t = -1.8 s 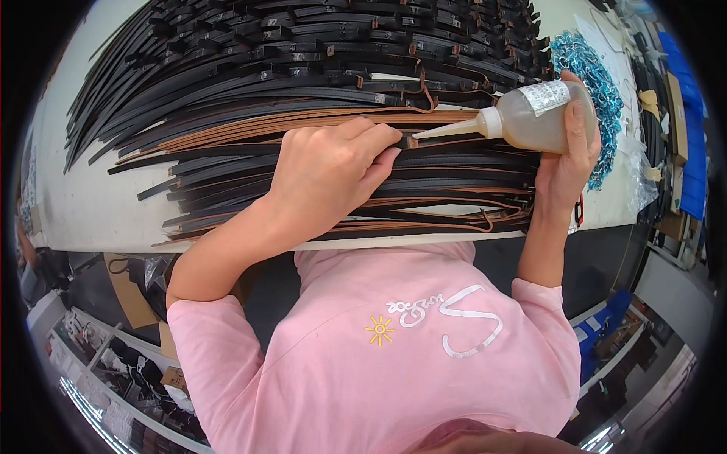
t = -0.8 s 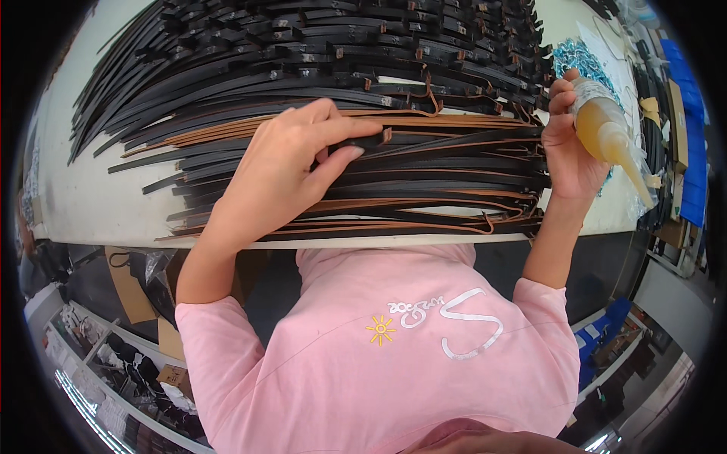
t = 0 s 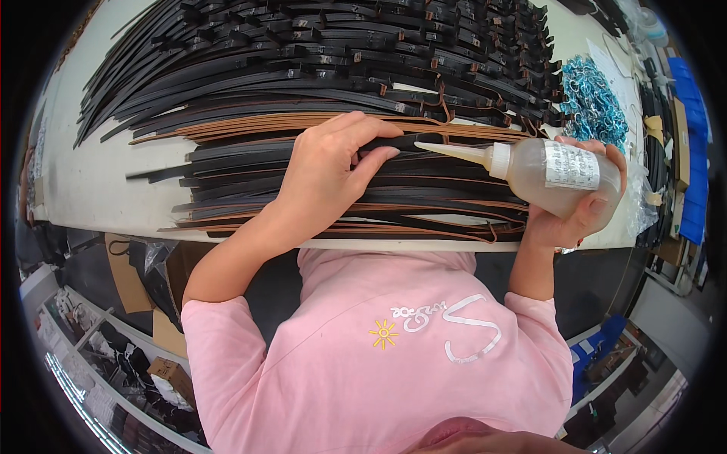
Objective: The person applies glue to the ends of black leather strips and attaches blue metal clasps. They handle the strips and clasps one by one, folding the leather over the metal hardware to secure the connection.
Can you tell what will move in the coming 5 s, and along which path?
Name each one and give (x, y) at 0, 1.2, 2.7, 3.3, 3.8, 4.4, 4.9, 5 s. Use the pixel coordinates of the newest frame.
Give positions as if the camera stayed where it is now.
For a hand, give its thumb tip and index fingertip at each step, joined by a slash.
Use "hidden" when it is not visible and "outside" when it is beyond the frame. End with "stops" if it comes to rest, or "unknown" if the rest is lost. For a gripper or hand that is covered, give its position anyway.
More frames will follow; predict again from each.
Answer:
glue squeeze bottle: (553, 175) (541, 181) (538, 181) (542, 176) (543, 171) (575, 122) (602, 151) (603, 158)
black leather strip with folded end: (282, 153) (273, 158) (274, 158) (276, 159) (274, 162) hidden (140, 30) (145, 29)
right hand: (606, 200)/(608, 140) (583, 215)/(605, 155) (575, 216)/(604, 157) (584, 205)/(601, 146) (594, 175)/(588, 121) (614, 120)/(589, 89) (644, 165)/(635, 135) (646, 169)/(637, 140)

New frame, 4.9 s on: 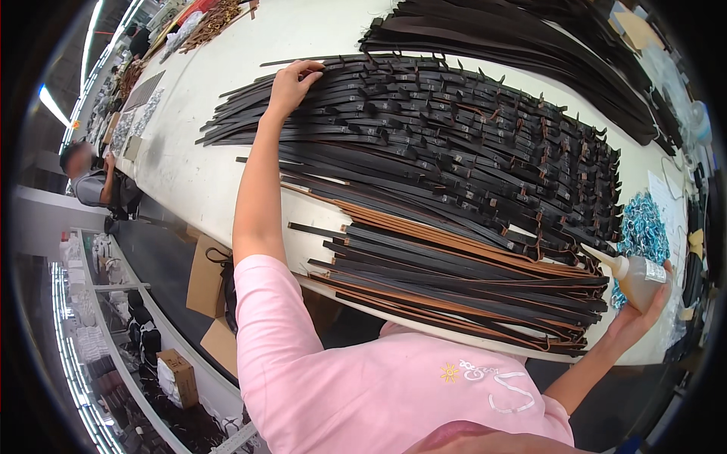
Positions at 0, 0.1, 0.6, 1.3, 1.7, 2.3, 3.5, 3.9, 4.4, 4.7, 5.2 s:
glue squeeze bottle: (640, 279) (639, 285) (664, 337) (669, 341) (676, 354) (687, 347) (540, 277) (542, 277) (548, 271) (554, 277) (584, 289)
clear plastic bag: (679, 321) (679, 321) (679, 321) (679, 321) (679, 321) (690, 303) (476, 186) (490, 196) (480, 203) (487, 218) (473, 272)
left hand: (317, 73)/(319, 66) (317, 76)/(319, 68) (385, 128)/(402, 112) (492, 320)/(517, 304) (505, 308)/(519, 305) (530, 270)/(539, 269) (472, 153)/(473, 113) (496, 190)/(494, 83) (452, 167)/(466, 116) (456, 159)/(493, 117) (515, 230)/(532, 215)
right hand: (668, 287)/(667, 262) (669, 290)/(668, 266) (681, 349)/(680, 330) (679, 344)/(672, 335) (673, 354)/(674, 346) (683, 346)/(685, 339) (536, 309)/(544, 231) (537, 307)/(545, 231) (547, 297)/(552, 223) (580, 297)/(533, 241) (615, 303)/(559, 249)

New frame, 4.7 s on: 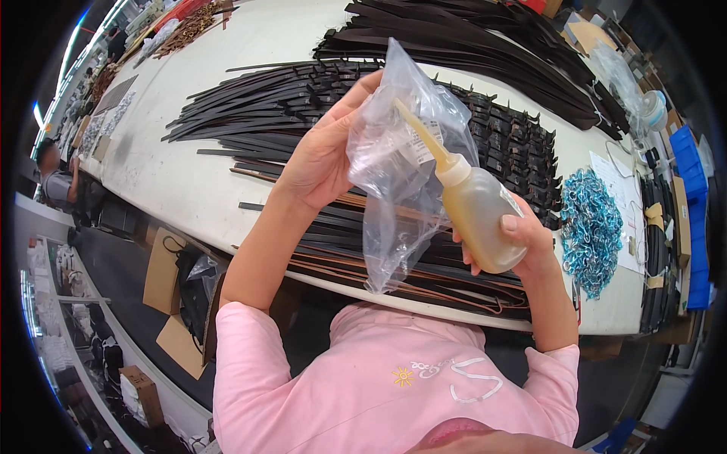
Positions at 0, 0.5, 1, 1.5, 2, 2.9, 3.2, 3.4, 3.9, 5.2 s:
glue squeeze bottle: (482, 216) (516, 224) (563, 282) (605, 248) (563, 236) (559, 269) (587, 337) (607, 315) (606, 304) (640, 307)
clear plastic bag: (403, 159) (401, 210) (464, 206) (528, 209) (538, 188) (584, 242) (588, 210) (616, 159) (631, 241) (643, 201)
left hand: (366, 101)/(400, 77) (426, 160)/(439, 145) (466, 266)/(486, 260) (529, 167)/(536, 171) (523, 120)/(539, 130) (579, 156)/(589, 161) (609, 138)/(609, 151) (620, 93)/(619, 104) (645, 212)/(639, 219) (638, 184)/(638, 168)
right hand: (508, 223)/(459, 193) (550, 227)/(486, 197) (582, 298)/(547, 258) (629, 263)/(594, 219) (591, 245)/(549, 206) (574, 296)/(559, 234) (604, 354)/(584, 304) (624, 324)/(598, 287) (625, 316)/(597, 273) (637, 296)/(646, 316)

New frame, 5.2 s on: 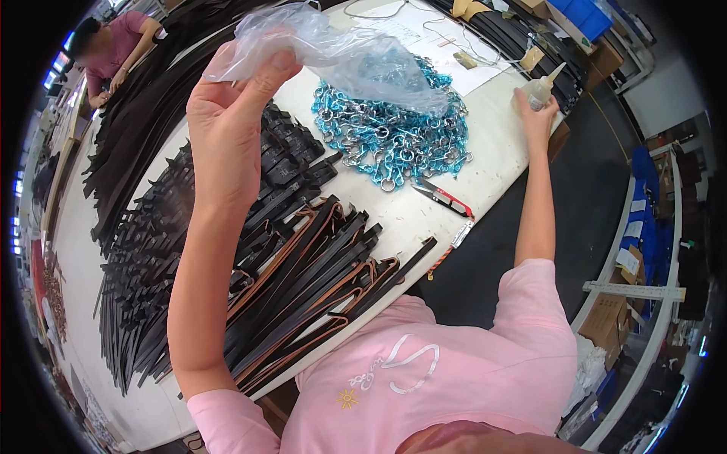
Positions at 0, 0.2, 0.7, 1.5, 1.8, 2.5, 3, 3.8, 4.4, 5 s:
glue squeeze bottle: (535, 95) (517, 106) stops
clear plastic bag: (329, 57) (354, 82) (415, 27) (446, 80) (446, 80) (446, 80) (446, 80) hidden hidden hidden
red-handled thread snips: (444, 199) (444, 199) (444, 199) (444, 199) (444, 199) (433, 199) (355, 239) (351, 230) (469, 180) (467, 190)
black leather strip: hidden hidden hidden hidden (322, 213) (330, 217) (334, 222) (336, 225) hidden hidden
bundle of black and brown leather strips: (295, 289) (295, 289) (295, 289) (295, 289) (295, 289) (295, 289) (295, 289) (295, 289) (295, 289) (274, 329)
left hand: (287, 60)/(283, 35) (331, 81)/(324, 59) (177, 229)/(168, 205) (318, 275)/(321, 248) (333, 253)/(336, 230) (318, 241)/(323, 229) (326, 248)/(326, 230) (326, 248)/(327, 233) (252, 282)/(244, 249) (283, 398)/(221, 334)
right hand: (518, 91)/(551, 94) (497, 109)/(529, 61) (427, 39)/(430, 27) (380, 216)/(375, 205) (439, 192)/(440, 181) (430, 213)/(430, 190) (353, 253)/(360, 241) (350, 244)/(358, 236) (458, 171)/(457, 143) (332, 342)/(273, 277)

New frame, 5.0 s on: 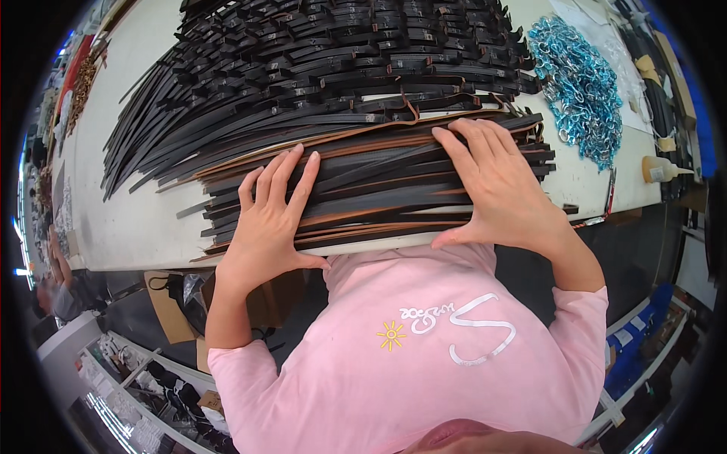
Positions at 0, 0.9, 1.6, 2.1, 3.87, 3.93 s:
black leather strip with loop: hidden (371, 142) (371, 142) (374, 144) (272, 129) (269, 129)
bundle of black and brown leather strips: (369, 187) (380, 198) (387, 203) (381, 203) (337, 197) (337, 197)
left hand: (323, 272)/(313, 156) (332, 259)/(317, 151) (339, 207)/(339, 152) (334, 153)/(338, 139) (242, 147)/(250, 122) (245, 150)/(252, 123)
right hand: (443, 236)/(448, 130) (449, 237)/(439, 148) (447, 236)/(441, 151) (446, 238)/(436, 152) (458, 218)/(434, 146) (458, 217)/(434, 147)

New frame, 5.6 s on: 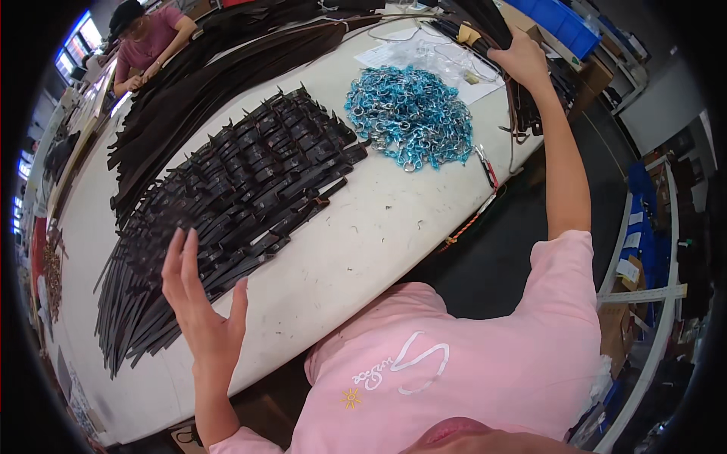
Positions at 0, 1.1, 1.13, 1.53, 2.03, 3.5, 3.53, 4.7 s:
clear plastic bag: (437, 57) (437, 57) (437, 57) (437, 57) (412, 61) (481, 63) (479, 60) hidden
bundle of black and brown leather strips: (505, 51) (442, 73) (440, 72) (427, 72) (421, 80) (450, 77) (450, 76) (367, 97)
left hand: (231, 282)/(193, 233) (448, 89)/(433, 101) (445, 69)/(435, 93) (413, 52)/(413, 55) (416, 59)/(414, 64) (427, 47)/(425, 48) (424, 43)/(421, 45) (256, 274)/(254, 261)
right hand: (494, 53)/(494, 22) (474, 87)/(468, 73) (474, 85)/(468, 70) (459, 109)/(461, 81) (437, 83)/(442, 75) (488, 71)/(489, 73) (486, 68)/(487, 70) (298, 245)/(292, 234)

